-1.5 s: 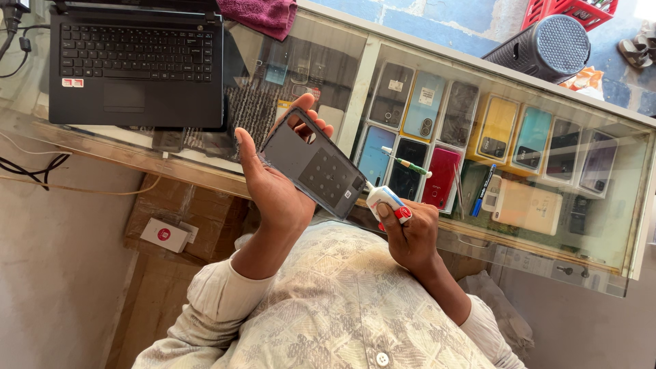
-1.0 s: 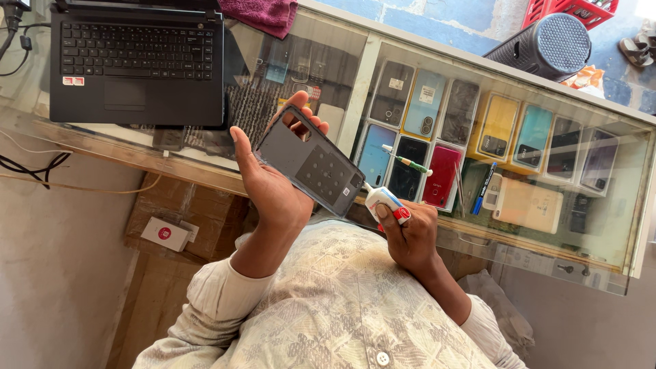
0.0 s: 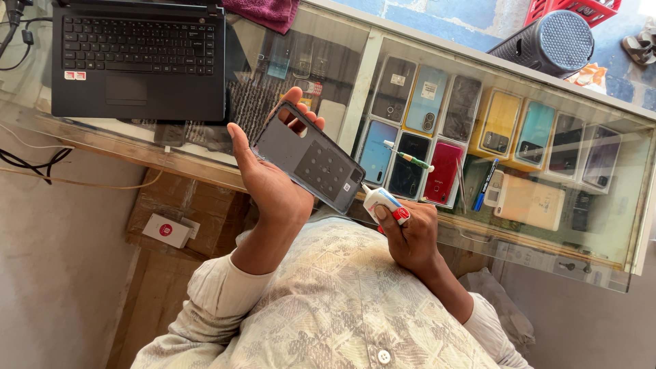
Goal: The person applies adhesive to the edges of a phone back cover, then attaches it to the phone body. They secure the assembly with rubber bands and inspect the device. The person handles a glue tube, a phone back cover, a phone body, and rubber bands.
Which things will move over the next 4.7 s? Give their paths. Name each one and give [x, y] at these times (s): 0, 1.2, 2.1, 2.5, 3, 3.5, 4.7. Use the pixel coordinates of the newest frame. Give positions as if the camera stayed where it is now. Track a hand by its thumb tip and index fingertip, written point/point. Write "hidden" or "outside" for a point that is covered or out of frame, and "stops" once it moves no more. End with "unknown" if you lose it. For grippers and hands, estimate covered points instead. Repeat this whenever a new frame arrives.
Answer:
dark grey phone back cover: [309, 158] [306, 157] [307, 154] [308, 153] [309, 151] [315, 151] [338, 162]
white and red glue tube: [384, 206] [378, 213] [375, 218] [375, 219] [374, 220] [375, 220] [385, 207]
left hand: [226, 124]/[294, 93] [223, 125]/[291, 93] [226, 124]/[292, 92] [227, 125]/[293, 90] [228, 125]/[294, 90] [233, 125]/[302, 88] [255, 136]/[334, 102]
right hand: [377, 205]/[374, 211] [371, 215]/[374, 225] [366, 221]/[374, 231] [368, 223]/[373, 232] [366, 225]/[372, 234] [368, 225]/[375, 235] [375, 212]/[373, 221]

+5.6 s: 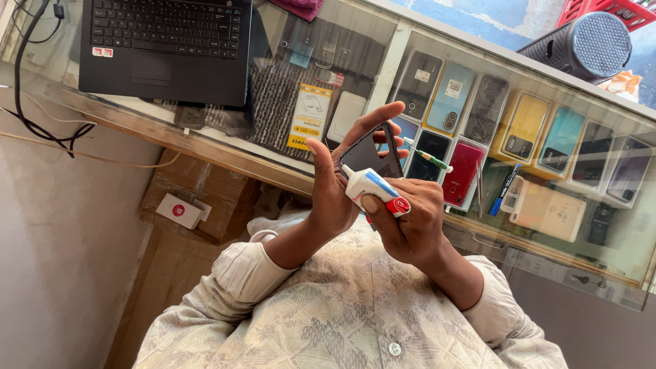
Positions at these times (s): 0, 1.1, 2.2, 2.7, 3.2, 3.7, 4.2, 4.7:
dark grey phone back cover: [373, 162] [370, 166] [364, 165] [361, 162] [357, 160] [354, 156] [349, 151] [347, 147]
left hand: [303, 141]/[392, 111] [295, 147]/[392, 118] [281, 143]/[380, 108] [273, 142]/[373, 103] [265, 140]/[367, 98] [260, 138]/[358, 92] [255, 135]/[350, 87] [253, 132]/[347, 85]
right hand: [366, 195]/[363, 195] [364, 205]/[362, 204] [362, 208]/[362, 212] [360, 208]/[362, 216] [359, 208]/[361, 216] [359, 209]/[363, 221] stops

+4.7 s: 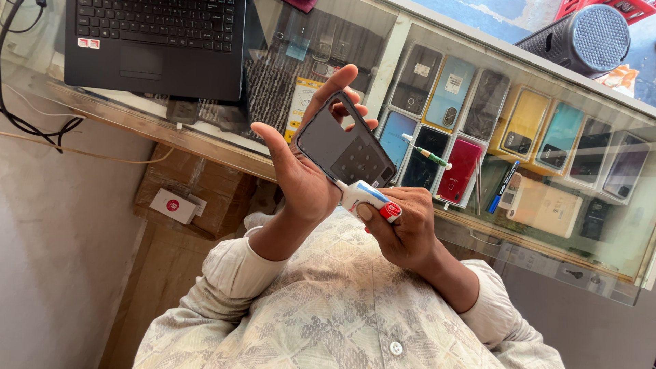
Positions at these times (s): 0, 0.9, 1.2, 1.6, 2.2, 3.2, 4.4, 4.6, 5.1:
dark grey phone back cover: [346, 147] [343, 143] [338, 143] [336, 144] [332, 144] [328, 143] stops
white and red glue tube: [369, 201] [371, 200] [370, 201] [372, 204] [372, 206] [376, 208] [381, 212] stops
left hand: [249, 131]/[346, 82] [243, 127]/[337, 79] [239, 127]/[329, 78] [236, 129]/[326, 79] [231, 132]/[321, 79] [226, 133]/[314, 78] unknown
right hand: [358, 206]/[366, 220] [360, 205]/[364, 214] [360, 206]/[364, 216] [361, 209]/[364, 219] [362, 212]/[366, 223] [367, 212]/[371, 225] [373, 215]/[373, 225] stops

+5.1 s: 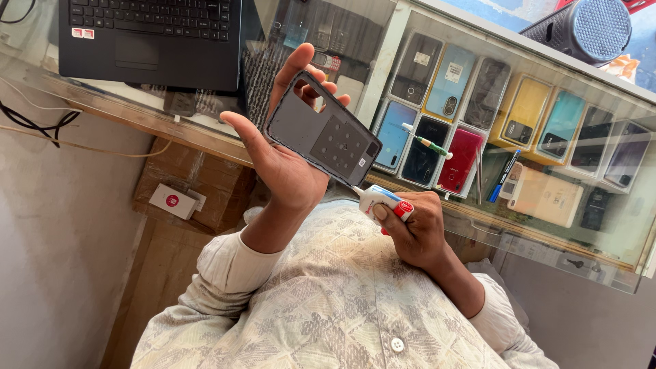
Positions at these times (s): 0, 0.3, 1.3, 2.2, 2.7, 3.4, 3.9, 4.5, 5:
dark grey phone back cover: [324, 130] [324, 128] [366, 155] [367, 162] [365, 164] [363, 162] [361, 157] stops
white and red glue tube: [385, 203] [387, 202] [418, 165] [404, 157] [402, 161] stops
left hand: [219, 120]/[304, 61] [220, 120]/[302, 60] [296, 114]/[383, 87] [306, 120]/[400, 104] [302, 124]/[397, 108] [298, 124]/[392, 104] [293, 122]/[389, 101] [291, 120]/[386, 96] [291, 118]/[384, 94]
right hand: [375, 206]/[374, 214] [378, 206]/[377, 214] [412, 169]/[404, 174] [392, 160]/[390, 157] [389, 165]/[387, 167] [390, 168]/[385, 162] [388, 168]/[385, 169] [389, 169]/[386, 171] [394, 167]/[389, 172]

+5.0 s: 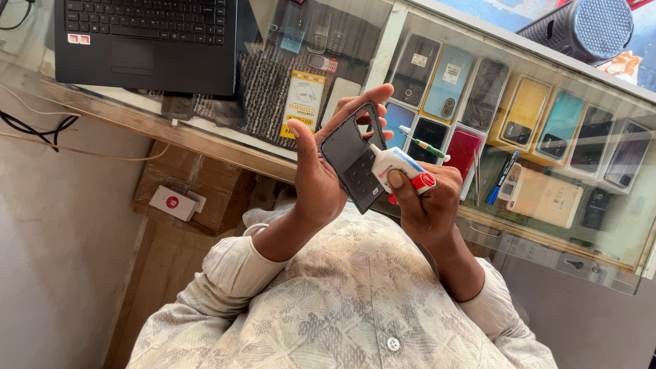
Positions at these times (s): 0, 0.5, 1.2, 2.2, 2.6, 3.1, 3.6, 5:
dark grey phone back cover: [356, 158] [358, 156] [361, 158] [364, 166] [365, 170] [367, 174] [366, 177] [361, 173]
white and red glue tube: [400, 170] [407, 167] [411, 163] [414, 161] [416, 161] [419, 160] [418, 161] [428, 185]
left hand: [286, 124]/[380, 99] [288, 124]/[382, 98] [292, 122]/[387, 101] [300, 126]/[394, 108] [303, 126]/[399, 111] [308, 129]/[403, 114] [309, 130]/[404, 118] [296, 117]/[385, 105]
right hand: [391, 171]/[387, 176] [397, 168]/[393, 171] [403, 163]/[397, 165] [406, 164]/[401, 170] [408, 164]/[403, 169] [411, 164]/[403, 170] [411, 163]/[403, 169] [444, 187]/[430, 194]

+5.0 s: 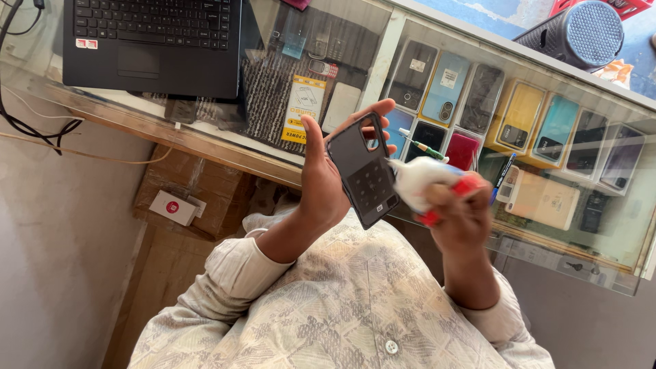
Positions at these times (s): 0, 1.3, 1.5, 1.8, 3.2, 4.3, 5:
dark grey phone back cover: [363, 170] [354, 149] [359, 145] stops
white and red glue tube: [428, 184] [448, 200] [434, 198] [371, 193] [370, 181] [373, 181] [380, 201]
small white glue cap: hidden hidden hidden [444, 198] [399, 162] [399, 165] [402, 177]
left hand: [299, 117]/[386, 106] [299, 107]/[327, 102] [306, 114]/[315, 103] [377, 190]/[388, 191] [393, 197]/[384, 185] [395, 196]/[384, 190] [398, 220]/[392, 220]
right hand: [444, 185]/[430, 194] [433, 207]/[431, 199] [416, 206]/[416, 194] [360, 214]/[358, 220] [411, 159]/[408, 149] [407, 161]/[406, 148] [413, 173]/[410, 162]

